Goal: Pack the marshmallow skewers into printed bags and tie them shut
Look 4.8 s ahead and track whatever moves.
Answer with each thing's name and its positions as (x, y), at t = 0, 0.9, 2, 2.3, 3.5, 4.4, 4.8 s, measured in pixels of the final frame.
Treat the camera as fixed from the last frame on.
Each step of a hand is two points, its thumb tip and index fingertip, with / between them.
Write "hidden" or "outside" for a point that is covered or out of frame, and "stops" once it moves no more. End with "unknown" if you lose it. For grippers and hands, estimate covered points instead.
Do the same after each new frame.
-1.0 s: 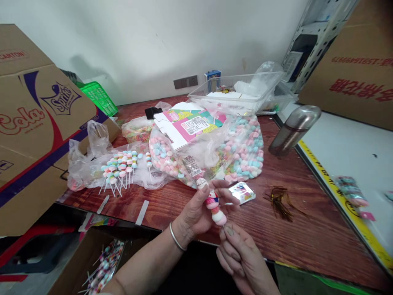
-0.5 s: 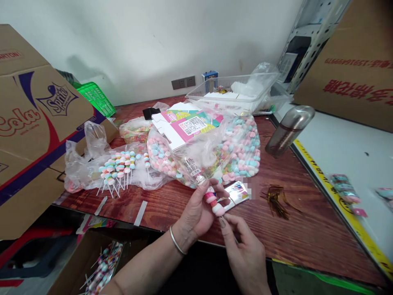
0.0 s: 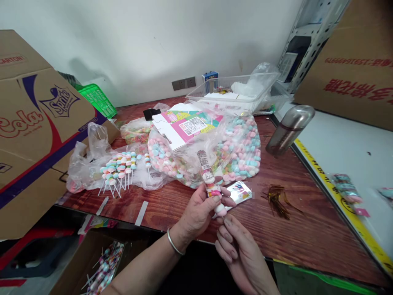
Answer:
pink and white marshmallow skewer: (216, 199) (211, 213) (211, 219) (212, 223) (216, 224) (197, 200) (204, 187)
printed clear candy bag: (208, 176) (209, 191) (214, 202) (214, 204) (217, 218) (197, 200) (203, 186)
left hand: (220, 196)/(220, 181) (217, 192)/(216, 194) (208, 205)/(212, 201) (206, 220)/(206, 207) (203, 250)/(209, 249) (205, 196)/(208, 191) (215, 196)/(222, 199)
right hand: (225, 217)/(219, 219) (221, 223)/(217, 217) (216, 229)/(214, 229) (219, 226)/(218, 229) (225, 255)/(221, 257) (217, 239)/(209, 230) (221, 217)/(216, 209)

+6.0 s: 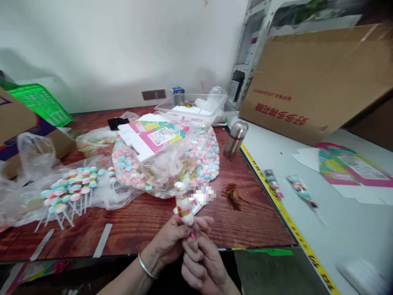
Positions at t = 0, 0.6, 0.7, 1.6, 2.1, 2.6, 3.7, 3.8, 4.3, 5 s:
pink and white marshmallow skewer: (184, 206) (190, 199) (192, 198) (222, 196) (218, 196) (206, 191) (196, 221) (206, 202) (139, 248) hidden
printed clear candy bag: (184, 205) (191, 198) (193, 197) (223, 196) (220, 195) (207, 189) (194, 223) (206, 200) (140, 247) hidden
gold twist tie: hidden (245, 196) (246, 193) (219, 199) (207, 203) (204, 202) (209, 202) (207, 213) hidden hidden
left hand: (194, 225)/(199, 226) (192, 211)/(191, 215) (193, 209)/(191, 211) (204, 199)/(208, 201) (204, 201)/(207, 200) (205, 201)/(205, 202) (185, 193)/(209, 215) (193, 200)/(211, 209) (153, 246)/(152, 251) (149, 244)/(151, 245)
right hand: (193, 227)/(189, 243) (251, 200)/(248, 203) (252, 201)/(249, 203) (223, 203)/(224, 213) (209, 206)/(209, 212) (208, 205)/(206, 204) (211, 211)/(206, 209) (208, 218)/(204, 217) (187, 218)/(185, 220) (202, 199)/(201, 198)

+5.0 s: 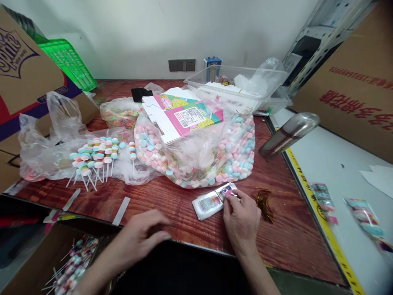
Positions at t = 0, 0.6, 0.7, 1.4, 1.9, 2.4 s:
printed clear candy bag: (215, 201) (221, 197) (221, 197) (201, 201) (166, 202) (81, 192)
left hand: (167, 233)/(168, 233) (215, 217)/(222, 201) (216, 216)/(223, 201) (210, 202)/(208, 193) (163, 190)/(162, 196) (69, 187)/(71, 195)
right hand: (227, 198)/(225, 196) (221, 200)/(224, 201) (222, 200)/(224, 204) (221, 206)/(224, 202) (182, 201)/(185, 214) (131, 167)/(132, 173)

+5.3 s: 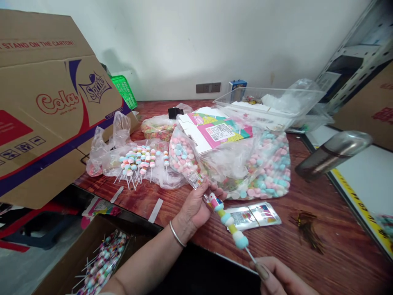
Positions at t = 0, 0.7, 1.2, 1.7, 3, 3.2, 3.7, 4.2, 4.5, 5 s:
printed clear candy bag: (202, 188) (210, 187) (217, 189) (215, 187) (218, 192) (218, 192) (221, 195) (223, 200) (231, 204) (230, 199)
blue and yellow marshmallow skewer: hidden (228, 219) (225, 220) (230, 217) (235, 219) (234, 221) (237, 220) (238, 222) (239, 222) (232, 206)
left hand: (210, 180)/(209, 185) (221, 183)/(219, 189) (220, 181)/(225, 188) (218, 179)/(231, 192) (218, 183)/(229, 193) (215, 184)/(229, 192) (232, 191)/(236, 191) (222, 182)/(233, 193) (231, 185)/(240, 194) (243, 199)/(252, 206)

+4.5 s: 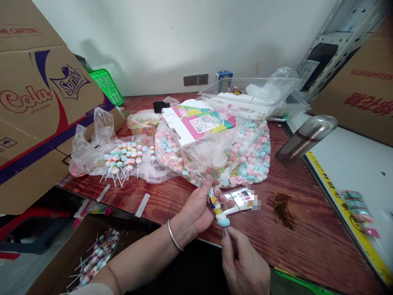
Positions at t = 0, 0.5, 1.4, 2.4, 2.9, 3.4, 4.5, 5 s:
printed clear candy bag: (209, 192) (208, 188) (207, 188) (220, 185) (221, 186) (224, 187) (232, 194) (231, 194)
blue and yellow marshmallow skewer: (217, 208) (211, 193) (210, 196) (220, 185) (221, 188) (224, 189) (232, 196) (231, 196)
left hand: (209, 174)/(218, 182) (219, 186)/(228, 192) (199, 172)/(210, 178) (230, 202)/(235, 203) (232, 207)/(237, 207) (232, 208)/(233, 208) (241, 216)/(246, 220) (237, 212)/(245, 220)
right hand: (225, 236)/(222, 230) (225, 224)/(219, 224) (229, 226)/(221, 237) (229, 211)/(222, 212) (233, 210)/(228, 215) (231, 215)/(225, 218) (238, 223)/(231, 232) (234, 225)/(228, 234)

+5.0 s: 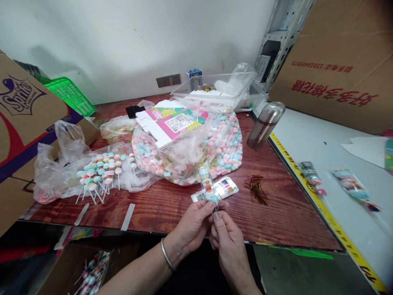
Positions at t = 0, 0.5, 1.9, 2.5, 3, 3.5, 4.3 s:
printed clear candy bag: (208, 186) (209, 188) (216, 191) (217, 181) (218, 180) (212, 175) (205, 205)
blue and yellow marshmallow skewer: (209, 188) (209, 190) (215, 192) (216, 182) (216, 181) (210, 176) (206, 203)
gold twist tie: hidden hidden (207, 192) (205, 193) (205, 196) (203, 192) (215, 196)
left hand: (214, 201)/(223, 207) (216, 210)/(222, 210) (198, 192)/(203, 189) (207, 191)/(205, 193) (203, 197)/(209, 193) (204, 192)/(211, 188) (192, 189)/(211, 210)
right hand: (214, 214)/(211, 224) (217, 216)/(214, 231) (212, 200)/(211, 208) (206, 195)/(207, 199) (206, 196)/(207, 199) (204, 195)/(204, 194) (218, 204)/(212, 203)

